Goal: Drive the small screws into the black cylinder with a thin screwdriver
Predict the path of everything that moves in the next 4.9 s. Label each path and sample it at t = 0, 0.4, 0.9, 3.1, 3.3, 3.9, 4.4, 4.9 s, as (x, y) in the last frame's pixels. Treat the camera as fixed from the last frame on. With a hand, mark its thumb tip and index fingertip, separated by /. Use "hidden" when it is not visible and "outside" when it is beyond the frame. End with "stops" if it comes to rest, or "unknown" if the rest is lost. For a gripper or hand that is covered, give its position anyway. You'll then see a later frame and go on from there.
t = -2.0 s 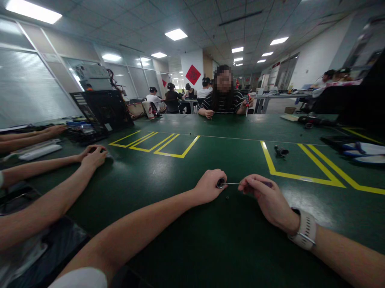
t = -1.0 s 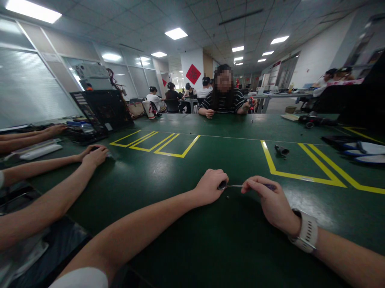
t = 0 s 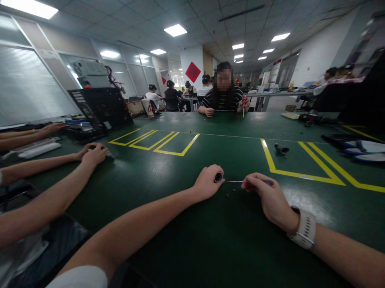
thin purple-handled screwdriver: (251, 182) (244, 182) (236, 192) (250, 233) (251, 188) (241, 185) (240, 184) (237, 183)
left hand: (224, 181)/(222, 178) (220, 177)/(219, 175) (218, 174)/(217, 174) (224, 178)/(221, 176) (227, 180)/(222, 179) (225, 181)/(222, 181) stops
right hand: (247, 176)/(244, 183) (238, 181)/(233, 180) (231, 196)/(223, 191) (253, 242)/(250, 250) (244, 185)/(238, 194) (241, 182)/(232, 183) (242, 180)/(234, 182) (242, 181)/(235, 181)

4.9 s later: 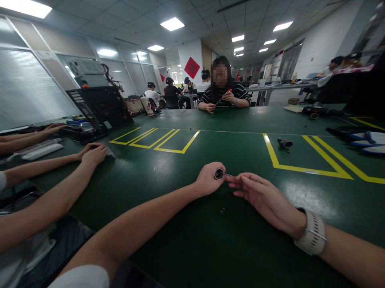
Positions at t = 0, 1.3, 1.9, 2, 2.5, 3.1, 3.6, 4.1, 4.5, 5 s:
black cylinder with silver rim: (219, 174) (223, 180) (225, 181) (224, 181) (227, 186) (228, 188) (211, 158) (208, 156) (210, 158) (213, 165)
thin purple-handled screwdriver: (239, 179) (250, 185) (253, 189) (253, 191) (255, 191) (259, 191) (235, 195) (230, 224) (255, 182) (249, 192)
left hand: (225, 177)/(223, 177) (223, 180)/(226, 181) (224, 181)/(226, 182) (223, 181)/(226, 182) (226, 187)/(229, 186) (229, 192)/(231, 189) (224, 161)/(214, 160) (214, 155)/(214, 156) (211, 162)/(212, 155) (215, 170)/(215, 159)
right hand: (244, 177)/(237, 177) (245, 181)/(241, 188) (245, 184)/(245, 195) (246, 185)/(247, 195) (246, 186)/(248, 196) (251, 185)/(254, 195) (230, 201)/(226, 197) (233, 233)/(225, 238) (244, 180)/(242, 186) (239, 187)/(242, 198)

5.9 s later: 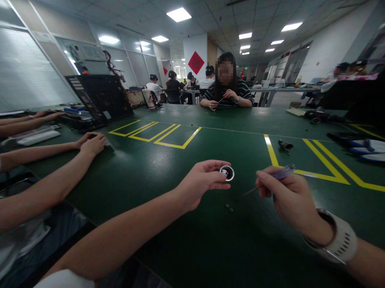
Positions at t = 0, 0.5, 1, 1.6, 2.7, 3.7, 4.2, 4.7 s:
black cylinder with silver rim: (227, 173) (228, 175) (229, 175) (225, 171) (231, 188) (229, 186) stops
thin purple-handled screwdriver: (267, 182) (261, 179) (258, 180) (252, 209) (265, 230) (268, 235) (273, 225) (269, 213)
small black screw: (235, 201) (242, 201) (242, 202) (233, 190) hidden hidden hidden hidden
left hand: (229, 177)/(232, 166) (231, 180)/(234, 167) (232, 180)/(234, 168) (228, 176)/(230, 165) (236, 191)/(240, 180) (234, 188)/(239, 178) (232, 188)/(238, 176) (232, 190)/(238, 175)
right hand: (257, 174)/(256, 184) (250, 174)/(252, 185) (246, 176)/(251, 189) (244, 206)/(241, 208) (248, 216)/(241, 219) (251, 221)/(247, 230) (253, 215)/(246, 218) (254, 212)/(247, 214)

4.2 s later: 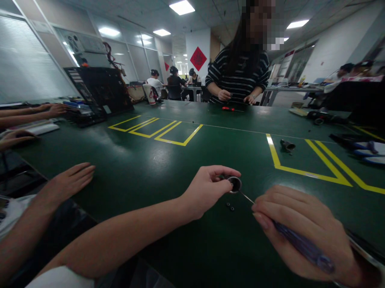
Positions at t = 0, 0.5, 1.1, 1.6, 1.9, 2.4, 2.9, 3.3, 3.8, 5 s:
black cylinder with silver rim: (233, 184) (235, 184) (233, 180) (232, 180) (231, 181) (227, 176) (226, 173) (226, 172) (233, 180) (232, 183)
thin purple-handled screwdriver: (282, 227) (277, 214) (274, 175) (279, 208) (275, 222) (279, 188) (255, 192) (256, 215) (277, 216) (268, 224)
small black screw: (232, 209) (232, 209) (232, 209) (232, 209) (232, 209) (232, 209) (232, 209) (231, 206) (234, 181) hidden
left hand: (236, 186)/(242, 175) (236, 189)/(243, 173) (234, 184)/(239, 169) (239, 182)/(238, 170) (236, 182)/(239, 172) (232, 177)/(233, 168) (229, 175)/(232, 166) (228, 174)/(228, 165) (235, 181)/(239, 172) (234, 181)/(242, 177)
right hand: (260, 216)/(252, 219) (260, 212)/(253, 214) (266, 169)/(260, 176) (263, 203)/(253, 202) (259, 213)/(249, 212) (260, 187)/(261, 200) (242, 190)/(244, 201) (245, 213)/(243, 219) (263, 210)/(254, 208) (255, 216)/(248, 216)

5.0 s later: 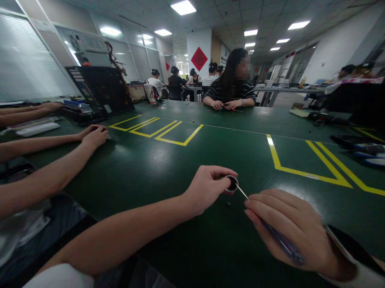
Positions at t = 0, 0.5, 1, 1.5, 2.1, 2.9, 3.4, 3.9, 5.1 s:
black cylinder with silver rim: (231, 183) (226, 171) (228, 171) (230, 175) (234, 182) (231, 184) (231, 183) (230, 183) (220, 156)
thin purple-handled screwdriver: (266, 223) (256, 189) (250, 203) (270, 225) (262, 219) (261, 223) (262, 223) (258, 219) (248, 167)
small black screw: (228, 204) (228, 204) (227, 203) (232, 179) hidden hidden hidden hidden hidden
left hand: (233, 181)/(241, 177) (232, 179)/(230, 162) (230, 179)/(228, 166) (231, 179)/(233, 167) (234, 184)/(239, 175) (231, 182)/(240, 174) (232, 182)/(239, 175) (232, 182)/(239, 177) (230, 161)/(223, 160)
right hand: (253, 216)/(246, 215) (244, 185)/(244, 196) (240, 201)/(238, 208) (257, 216)/(249, 216) (248, 212)/(242, 208) (248, 216)/(241, 212) (248, 215)/(241, 210) (246, 215)/(239, 208) (239, 165)/(237, 165)

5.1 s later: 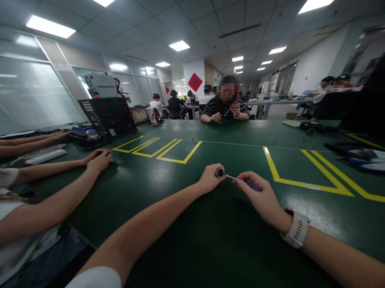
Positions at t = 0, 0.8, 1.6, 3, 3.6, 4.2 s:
left hand: (230, 177)/(223, 177) (228, 178)/(224, 179) (227, 180)/(224, 180) (231, 184)/(225, 182) stops
right hand: (237, 181)/(236, 182) (238, 181)/(237, 182) (238, 182)/(238, 183) (241, 180)/(241, 182) (245, 180)/(246, 182) (242, 183)/(243, 187)

